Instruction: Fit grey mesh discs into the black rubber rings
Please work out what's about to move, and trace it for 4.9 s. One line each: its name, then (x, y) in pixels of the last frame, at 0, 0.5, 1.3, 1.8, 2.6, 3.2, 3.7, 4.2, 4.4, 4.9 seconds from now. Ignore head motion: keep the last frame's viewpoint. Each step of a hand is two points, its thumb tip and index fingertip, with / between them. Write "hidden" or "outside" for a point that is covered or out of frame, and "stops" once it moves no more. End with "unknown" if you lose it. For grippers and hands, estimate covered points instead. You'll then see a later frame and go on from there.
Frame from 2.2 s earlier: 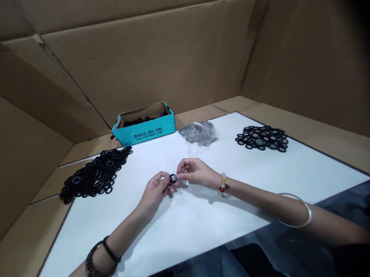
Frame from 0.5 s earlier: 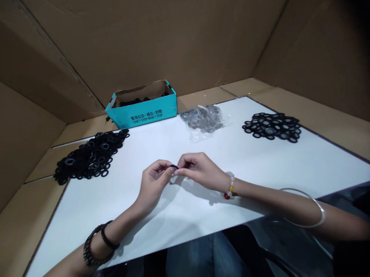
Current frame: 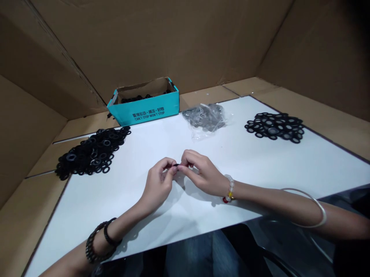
black rubber ring: (176, 165) (175, 165) (175, 166) (177, 168) (174, 168) (176, 172) (235, 113) hidden hidden hidden
grey mesh disc: hidden hidden (175, 167) (177, 168) (174, 169) (176, 172) (235, 113) hidden hidden hidden
left hand: (176, 166)/(177, 170) (177, 167)/(175, 168) (177, 169)/(177, 171) (179, 171)/(176, 173) (176, 168)/(173, 172) (180, 171)/(176, 173) (132, 143)/(128, 138) (107, 144)/(106, 145) (104, 138)/(104, 140) (160, 155)/(156, 154)
right hand: (180, 166)/(187, 172) (180, 165)/(184, 171) (180, 165)/(183, 171) (180, 163)/(181, 169) (179, 165)/(178, 168) (177, 174)/(176, 167) (228, 115)/(235, 115) (242, 114)/(247, 115) (214, 124)/(213, 127) (207, 128)/(205, 131)

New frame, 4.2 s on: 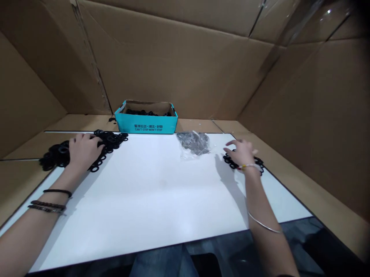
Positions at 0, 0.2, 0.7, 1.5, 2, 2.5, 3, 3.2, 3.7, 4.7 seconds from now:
black rubber ring: hidden hidden (152, 162) (163, 175) stops
left hand: (105, 144)/(103, 145) (107, 138)/(105, 139) (154, 163)/(150, 162) (162, 177)/(161, 177) (161, 175)/(161, 177) (163, 177)/(164, 178) (162, 176)/(164, 179) (161, 177)/(163, 181) (166, 177)/(165, 179) (166, 178)/(163, 182)
right hand: (223, 146)/(226, 148) (201, 149)/(200, 151) (195, 151)/(193, 153) (163, 175)/(165, 178) (165, 175)/(165, 178) (166, 178)/(168, 181) (166, 175)/(171, 182) (167, 176)/(171, 182) (166, 174)/(170, 181) (166, 178)/(170, 185)

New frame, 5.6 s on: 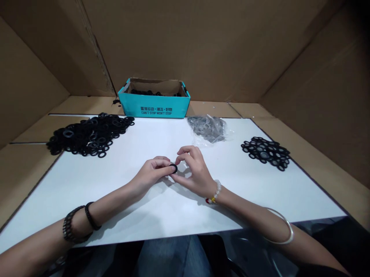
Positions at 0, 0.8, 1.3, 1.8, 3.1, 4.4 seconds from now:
black rubber ring: hidden hidden (130, 122) (158, 147) (173, 165) (175, 168)
left hand: (174, 168)/(174, 172) (119, 128)/(120, 126) (129, 125)/(129, 125) (157, 148)/(160, 149) (175, 163)/(172, 168) (173, 167)/(171, 173)
right hand: (173, 172)/(178, 165) (257, 152)/(257, 148) (223, 136)/(220, 138) (209, 137)/(205, 139) (177, 164)/(179, 163) (176, 167)/(178, 171)

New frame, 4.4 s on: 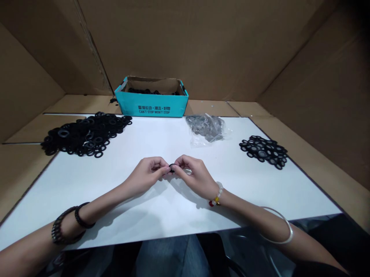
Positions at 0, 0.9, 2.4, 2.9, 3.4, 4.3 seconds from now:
black rubber ring: (173, 168) (175, 177) (173, 166) (174, 167) (174, 167) (174, 171)
grey mesh disc: (173, 168) (175, 177) (173, 165) (174, 167) (174, 167) hidden
left hand: (171, 167)/(169, 173) (172, 177)/(172, 180) (169, 165)/(169, 169) (167, 166)/(169, 170) (167, 166)/(169, 169) (173, 171)/(173, 175)
right hand: (174, 167)/(176, 171) (174, 178)/(176, 178) (177, 168)/(177, 170) (179, 168)/(179, 171) (179, 168)/(178, 171) (177, 171)/(181, 177)

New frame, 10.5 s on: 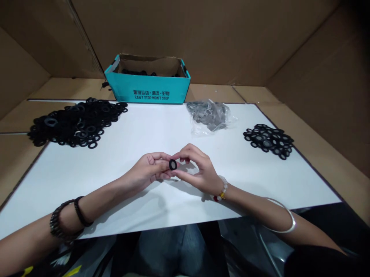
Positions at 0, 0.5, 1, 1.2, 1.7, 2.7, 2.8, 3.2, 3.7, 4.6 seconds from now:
black rubber ring: (173, 165) (174, 166) (175, 167) (175, 166) (174, 166) (174, 161) (173, 160) (171, 165) (172, 167) (271, 120)
grey mesh disc: (173, 165) (174, 166) (174, 167) (174, 166) (174, 166) (173, 161) (173, 160) (171, 165) (172, 167) (271, 120)
left hand: (174, 163)/(174, 162) (173, 166)/(177, 160) (174, 166)/(177, 161) (174, 166)/(177, 161) (173, 166)/(174, 163) (170, 160)/(168, 153) (170, 160)/(168, 152) (174, 165)/(169, 154) (175, 167)/(166, 155) (171, 163)/(172, 163)
right hand: (174, 173)/(172, 161) (173, 173)/(171, 161) (173, 175)/(172, 162) (173, 173)/(172, 162) (174, 173)/(173, 162) (175, 167)/(175, 157) (175, 166)/(175, 156) (173, 170)/(170, 159) (170, 171)/(174, 162) (264, 119)/(266, 116)

